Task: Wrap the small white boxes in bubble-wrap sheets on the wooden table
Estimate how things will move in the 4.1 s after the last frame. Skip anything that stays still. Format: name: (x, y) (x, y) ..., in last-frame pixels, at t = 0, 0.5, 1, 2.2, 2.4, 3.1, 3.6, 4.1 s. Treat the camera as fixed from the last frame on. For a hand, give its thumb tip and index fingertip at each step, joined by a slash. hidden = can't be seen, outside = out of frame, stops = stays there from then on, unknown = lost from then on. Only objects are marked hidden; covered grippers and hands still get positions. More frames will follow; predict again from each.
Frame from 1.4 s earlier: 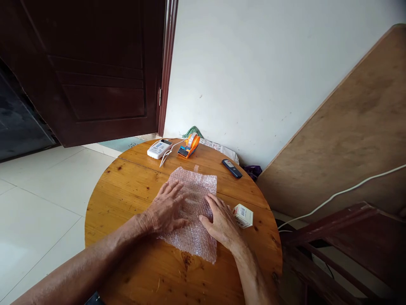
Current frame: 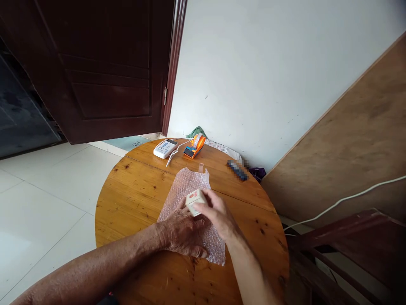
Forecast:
pink bubble-wrap sheet: (192, 214) (192, 215) (192, 215) (192, 216) (192, 215) (198, 199) stops
left hand: (207, 255)/(213, 218) (185, 223)/(192, 205) (185, 226)/(194, 197) (182, 210)/(189, 195) (177, 231)/(180, 227) (184, 213)/(186, 216) (190, 197)/(193, 188) (195, 200)/(192, 199)
right hand: (194, 204)/(194, 196) (204, 212)/(202, 196) (200, 215)/(196, 202) (199, 214)/(195, 197) (199, 214)/(194, 197) (205, 203)/(200, 191) (203, 201)/(204, 202) (205, 199)/(205, 203)

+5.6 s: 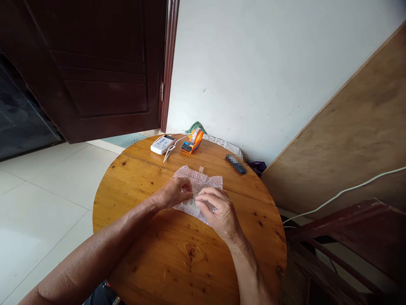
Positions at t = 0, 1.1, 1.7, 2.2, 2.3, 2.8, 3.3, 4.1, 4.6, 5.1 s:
pink bubble-wrap sheet: (197, 193) (194, 188) (205, 189) (206, 198) (207, 198) (205, 198) (203, 195) stops
left hand: (190, 194)/(190, 195) (178, 193)/(178, 190) (190, 204)/(194, 207) (195, 202)/(197, 203) (195, 203)/(198, 203) (195, 204)/(198, 204) (196, 205)/(200, 205) (192, 202)/(199, 188) (192, 207)/(198, 192) (192, 208)/(201, 194)
right hand: (199, 199)/(196, 201) (186, 206)/(186, 203) (202, 205)/(195, 196) (224, 191)/(224, 193) (227, 193)/(226, 194) (210, 204)/(224, 192) (204, 198)/(212, 187) (201, 205)/(197, 187) (211, 200)/(211, 189) (206, 188)/(209, 186)

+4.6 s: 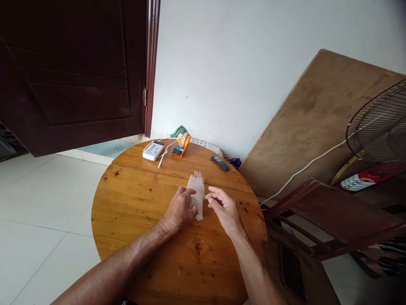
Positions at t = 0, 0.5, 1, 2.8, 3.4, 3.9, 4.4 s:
left hand: (192, 207)/(195, 193) (192, 207)/(198, 194) (192, 210)/(203, 201) (196, 203)/(195, 198) (196, 198)/(187, 183) (201, 201)/(192, 182) (202, 201)/(194, 183)
right hand: (209, 197)/(207, 188) (201, 188)/(202, 185) (196, 188)/(199, 189) (197, 201)/(195, 198) (205, 188)/(202, 188) (201, 193)/(193, 195) (205, 189)/(199, 188)

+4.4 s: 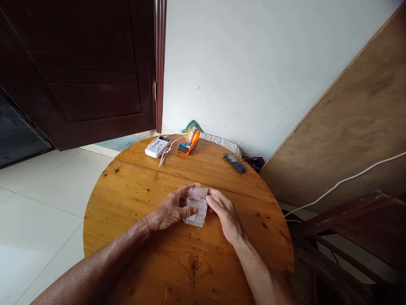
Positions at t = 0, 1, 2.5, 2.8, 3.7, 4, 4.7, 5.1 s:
left hand: (201, 210)/(197, 186) (194, 210)/(197, 202) (191, 206)/(193, 198) (193, 205)/(192, 196) (189, 206)/(191, 193) (191, 206)/(192, 193) (188, 204)/(192, 199) (192, 210)/(196, 203)
right hand: (207, 195)/(203, 192) (202, 189)/(197, 202) (201, 208)/(191, 209) (202, 213)/(194, 214) (206, 207)/(200, 210) (202, 211)/(196, 215) (212, 190)/(211, 193) (202, 189)/(202, 182)

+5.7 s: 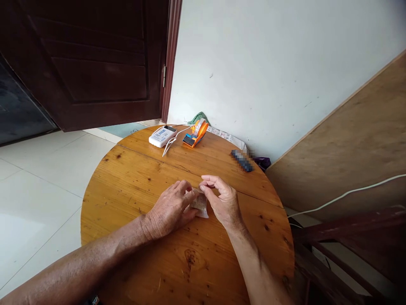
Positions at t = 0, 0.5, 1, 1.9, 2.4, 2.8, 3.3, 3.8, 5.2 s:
pink bubble-wrap sheet: (199, 203) (197, 204) (200, 206) (201, 204) (195, 203) (195, 204) (195, 203) (200, 213) (202, 197)
small white box: (199, 203) (198, 204) (199, 204) (200, 204) (197, 203) (197, 204) (195, 203) (189, 231) (198, 210)
left hand: (193, 209)/(199, 196) (194, 207)/(197, 193) (201, 205)/(200, 199) (198, 206)/(196, 209) (188, 192)/(191, 192) (187, 192)/(188, 191) (188, 194)/(190, 191) (203, 202)/(201, 202) (192, 192)/(186, 169)
right hand: (203, 185)/(201, 179) (205, 198)/(196, 189) (210, 198)/(198, 195) (202, 196)/(201, 177) (215, 190)/(213, 188) (205, 204)/(203, 201) (205, 192)/(201, 197) (230, 174)/(225, 174) (219, 189)/(221, 172)

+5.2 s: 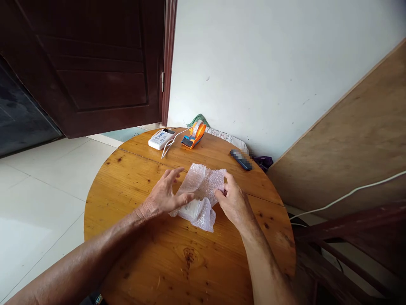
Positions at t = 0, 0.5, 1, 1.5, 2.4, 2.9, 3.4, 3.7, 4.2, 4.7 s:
pink bubble-wrap sheet: (200, 197) (195, 190) (196, 189) (192, 213) (186, 210) (189, 211) stops
small white box: (193, 209) (193, 209) (193, 209) (193, 209) (237, 193) (244, 200) (244, 200) (244, 200) (244, 200) (212, 195)
left hand: (190, 191)/(184, 169) (169, 180)/(173, 167) (188, 193)/(188, 198) (190, 261)/(191, 273) (208, 253)/(206, 241) unknown
right hand: (218, 189)/(219, 172) (219, 189)/(224, 173) (218, 189)/(223, 174) (221, 191)/(227, 175) (236, 197)/(237, 193) (198, 205)/(187, 198) (218, 203)/(206, 190) (217, 201)/(208, 189) (224, 199)/(214, 191) (213, 194)/(216, 181)

